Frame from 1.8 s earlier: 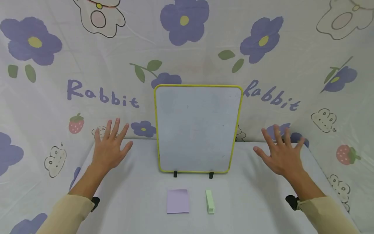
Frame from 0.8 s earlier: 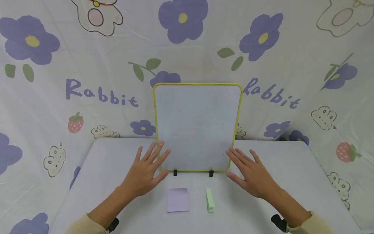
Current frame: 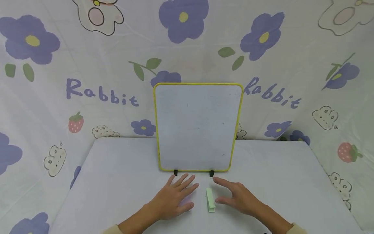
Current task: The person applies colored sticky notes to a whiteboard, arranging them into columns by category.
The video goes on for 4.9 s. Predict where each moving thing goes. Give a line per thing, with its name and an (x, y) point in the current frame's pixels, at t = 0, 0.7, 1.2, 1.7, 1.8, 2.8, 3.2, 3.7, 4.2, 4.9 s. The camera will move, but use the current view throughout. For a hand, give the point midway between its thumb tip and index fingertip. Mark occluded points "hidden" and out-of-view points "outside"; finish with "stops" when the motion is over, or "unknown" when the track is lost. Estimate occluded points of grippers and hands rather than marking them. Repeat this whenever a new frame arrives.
narrow green sticky note: (210, 199) (210, 199) (210, 197) (210, 196) (210, 196) (210, 194) (210, 192) (210, 189) (210, 187) (214, 159)
left hand: (198, 186) (204, 203) (206, 206) (209, 206) (209, 206) (208, 207) (209, 206) (208, 202) stops
right hand: (214, 182) (213, 190) (214, 190) (213, 190) (213, 190) (213, 187) (213, 184) (213, 181) (214, 177) (218, 161)

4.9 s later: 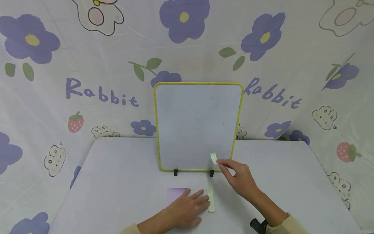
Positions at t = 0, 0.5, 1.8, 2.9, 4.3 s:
narrow green sticky note: (214, 159) (218, 133) (219, 114) stops
left hand: (207, 202) (207, 202) (213, 185) (215, 121) (215, 120)
right hand: (218, 161) (220, 140) (221, 123) (220, 122) (221, 120)

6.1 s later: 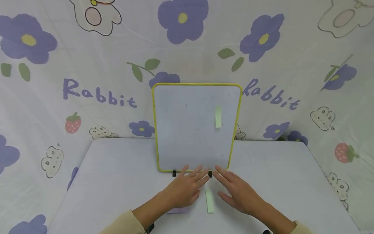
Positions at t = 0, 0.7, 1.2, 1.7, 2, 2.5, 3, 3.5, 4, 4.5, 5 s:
narrow green sticky note: (209, 201) (209, 201) (209, 201) (209, 201) (209, 200) (209, 197) (208, 194) (208, 192) (207, 191) (210, 168) (213, 151)
left hand: (207, 178) (206, 194) (205, 195) stops
right hand: (216, 177) (214, 194) (213, 194) (213, 194) (211, 192) (210, 192) (211, 188) (210, 185) (210, 183) (214, 169) (215, 156)

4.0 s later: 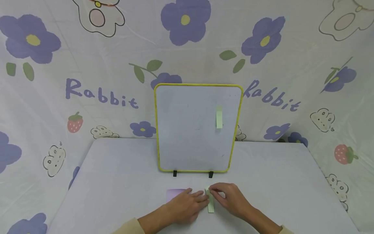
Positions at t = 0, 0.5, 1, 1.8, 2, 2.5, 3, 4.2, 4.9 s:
narrow green sticky note: (208, 191) (211, 168) (214, 152) (217, 141) (218, 141) (218, 141) (218, 141) (218, 142) (216, 144)
left hand: (206, 198) (206, 198) (206, 198) (206, 198) (206, 198) (207, 196) (208, 161) (213, 144) (213, 145)
right hand: (211, 184) (215, 169) (216, 156) (219, 147) (219, 147) (220, 147) (220, 147) (218, 147) (220, 144)

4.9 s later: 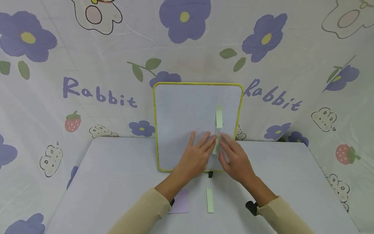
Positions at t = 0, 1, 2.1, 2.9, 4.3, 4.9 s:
square purple sticky note: (179, 201) (179, 201) (179, 201) (179, 201) (173, 209) (172, 209)
right hand: (220, 144) (218, 150) (217, 154) (198, 177) (187, 196) (186, 196)

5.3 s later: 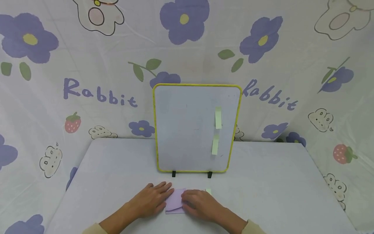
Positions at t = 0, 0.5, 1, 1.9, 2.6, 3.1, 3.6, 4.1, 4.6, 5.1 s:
square purple sticky note: (175, 199) (176, 198) (175, 197) (176, 195) (176, 195) (176, 195) (177, 193) (177, 188) (178, 183) (180, 176)
left hand: (175, 189) (175, 189) (172, 192) (168, 205) (171, 202) (171, 200) stops
right hand: (186, 195) (186, 193) (186, 190) (187, 188) (187, 189) (187, 188) (187, 187) (189, 183) (191, 179) (192, 172)

